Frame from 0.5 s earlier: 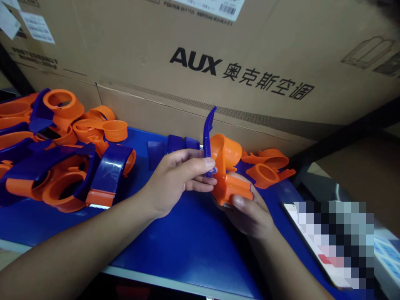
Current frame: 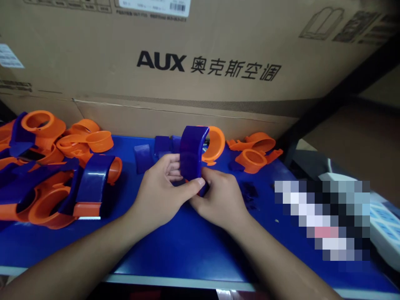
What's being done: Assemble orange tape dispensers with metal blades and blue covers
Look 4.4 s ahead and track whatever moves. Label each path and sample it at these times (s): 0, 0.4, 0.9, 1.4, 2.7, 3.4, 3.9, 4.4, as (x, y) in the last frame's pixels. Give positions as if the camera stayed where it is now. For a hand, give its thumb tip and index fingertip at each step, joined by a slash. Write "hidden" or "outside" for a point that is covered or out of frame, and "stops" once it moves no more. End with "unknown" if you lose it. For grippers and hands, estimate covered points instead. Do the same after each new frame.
orange tape dispenser body: (210, 155) (206, 156) (202, 156) (204, 154) (203, 165) (193, 180) (193, 180) (192, 184)
curved blue cover: (193, 153) (192, 156) (189, 154) (190, 154) (192, 148) (181, 159) stops
left hand: (204, 178)/(190, 158) (206, 185)/(194, 161) (204, 180)/(193, 162) (204, 176)/(193, 163) (198, 169)/(194, 169) (192, 167)/(186, 178) (192, 167)/(185, 173) (192, 168)/(187, 165)
right hand: (193, 186)/(202, 189) (194, 187)/(202, 190) (192, 186)/(199, 191) (192, 182)/(196, 184) (206, 169)/(203, 173) (200, 164)/(206, 173) (201, 163)/(210, 174) (194, 168)/(196, 176)

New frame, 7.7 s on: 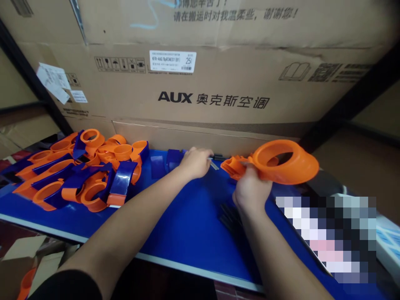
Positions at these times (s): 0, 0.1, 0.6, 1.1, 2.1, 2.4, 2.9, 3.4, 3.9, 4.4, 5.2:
orange tape dispenser body: (272, 164) (269, 161) (256, 160) (224, 166) (226, 163) (228, 162) (231, 161) (228, 162) stops
serrated metal blade: hidden hidden hidden (191, 170) (197, 177) (197, 178) (195, 180) (194, 181) (196, 181) (198, 182) (204, 185)
left hand: (209, 159)/(213, 158) (212, 164)/(217, 164) (221, 179)/(220, 176) (191, 163)/(191, 165) (193, 170)/(192, 168) (194, 171)/(192, 169) (199, 182)/(193, 180) (198, 178)/(195, 175) (193, 174)/(192, 171) (194, 175)/(192, 172) (198, 176)/(200, 176)
right hand: (245, 160)/(243, 158) (247, 160)/(246, 159) (241, 164)/(247, 166) (216, 171)/(221, 168) (217, 170)/(212, 168) (218, 170)/(214, 167) (219, 170)/(220, 164) (215, 171)/(219, 163) (214, 172)/(220, 164) (215, 171)/(221, 161) (218, 169)/(223, 168)

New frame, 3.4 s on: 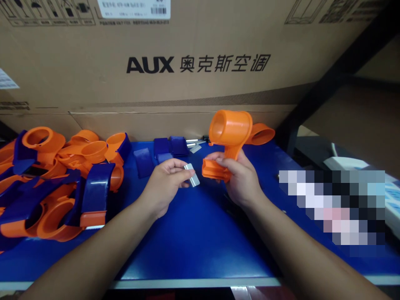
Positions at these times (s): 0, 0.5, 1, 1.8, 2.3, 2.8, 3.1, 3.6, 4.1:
orange tape dispenser body: (228, 143) (229, 143) (230, 143) (228, 145) (222, 148) (239, 140) (270, 134) (260, 136) (206, 157)
serrated metal blade: (192, 175) (194, 174) (195, 175) (203, 177) (208, 181) (219, 176) (235, 165) (230, 167) (208, 192)
left hand: (196, 170)/(191, 166) (188, 166)/(186, 163) (190, 167)/(187, 163) (195, 168)/(197, 166) (211, 188)/(211, 176) (207, 176)/(203, 160) (213, 141)/(212, 139) (221, 142)/(218, 135) (166, 138)/(167, 131)
right hand: (216, 158)/(218, 147) (215, 159)/(220, 148) (215, 158)/(221, 144) (219, 155)/(223, 152) (214, 157)/(221, 154) (228, 152)/(237, 150) (251, 144)/(265, 145) (246, 145)/(257, 144) (205, 162)/(206, 159)

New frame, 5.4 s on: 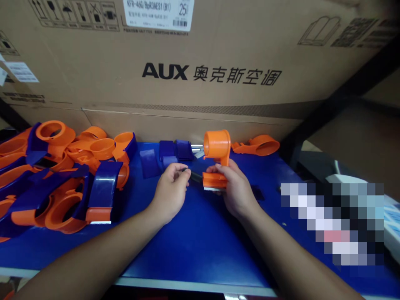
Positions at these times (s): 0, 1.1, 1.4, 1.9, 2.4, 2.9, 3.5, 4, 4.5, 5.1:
orange tape dispenser body: (217, 158) (235, 152) (226, 156) (228, 156) (224, 155) (215, 158) (217, 158) (272, 145) (251, 145) (212, 166)
serrated metal blade: (214, 189) (221, 189) (215, 194) (218, 193) hidden hidden hidden (244, 173) (230, 179) (208, 204)
black roller: (194, 177) (191, 173) (194, 175) (204, 180) (214, 188) (211, 190) (213, 188) (249, 168) (234, 173) (209, 196)
left hand: (189, 168)/(189, 168) (186, 163)/(185, 163) (189, 166)/(188, 165) (203, 178)/(196, 173) (208, 188)/(210, 181) (208, 190)/(208, 185) (206, 189)/(202, 173) (221, 181)/(220, 168) (212, 152)/(212, 151) (188, 171)/(189, 166)
right hand: (215, 162)/(215, 161) (231, 160)/(229, 156) (224, 163)/(221, 160) (226, 160)/(216, 159) (220, 161)/(215, 164) (211, 168)/(212, 169) (215, 164)/(213, 166) (266, 148)/(262, 152) (252, 152)/(245, 154) (214, 169)/(208, 170)

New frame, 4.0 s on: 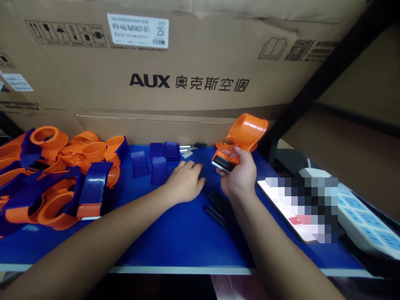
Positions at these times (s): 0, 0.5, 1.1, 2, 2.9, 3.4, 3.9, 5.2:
orange tape dispenser body: (241, 142) (224, 143) (192, 162) (198, 154) (200, 155) (197, 157) (196, 157) (186, 164)
serrated metal blade: (220, 167) (208, 173) (188, 195) (194, 190) (193, 189) (191, 191) (192, 192) (189, 201)
black roller: (224, 163) (211, 167) (189, 189) (198, 182) (196, 184) (194, 186) (195, 186) (190, 196)
small blue plastic clip: hidden hidden (165, 168) (175, 173) (176, 176) (182, 181) (184, 183) (183, 192)
left hand: (203, 177)/(203, 165) (195, 151)/(195, 150) (171, 167)/(173, 163) (180, 177)/(180, 167) (185, 179)/(183, 171) (188, 185)/(189, 174) (186, 187)/(189, 171) (187, 202)/(185, 186)
right hand: (235, 145)/(235, 148) (223, 148)/(220, 151) (192, 164)/(189, 166) (201, 156)/(192, 157) (198, 161)/(193, 165) (193, 165)/(192, 166) (196, 160)/(192, 162) (189, 169)/(185, 169)

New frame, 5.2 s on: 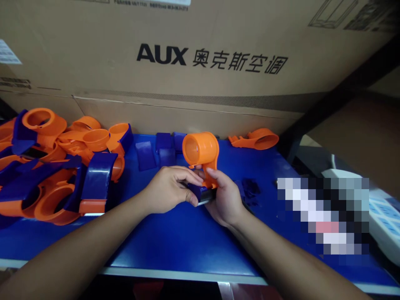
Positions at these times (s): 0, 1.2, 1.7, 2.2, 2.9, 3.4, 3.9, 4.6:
orange tape dispenser body: (202, 160) (214, 155) (212, 153) (216, 148) (206, 145) (200, 181) (227, 173) (204, 199)
serrated metal blade: (205, 203) (203, 189) (195, 186) (187, 170) (175, 158) hidden hidden hidden
black roller: (207, 197) (208, 184) (199, 180) (190, 166) (180, 155) (182, 172) hidden hidden
small blue plastic clip: (198, 192) (196, 177) (192, 171) hidden hidden hidden hidden hidden
curved blue cover: (167, 158) (167, 158) (169, 147) (205, 185) (197, 171) (190, 201) (160, 161) (186, 173)
left hand: (203, 205)/(201, 186) (175, 163)/(164, 156) (166, 156)/(152, 136) (205, 185)/(208, 182) (195, 174)/(201, 168) (191, 201)/(191, 207) (171, 164)/(178, 158) (199, 182)/(197, 166)
right hand: (206, 166)/(201, 165) (212, 159)/(208, 159) (203, 161)/(210, 163) (212, 153)/(206, 158) (213, 155)/(238, 137) (190, 203)/(184, 157) (229, 166)/(243, 130) (220, 157)/(206, 152)

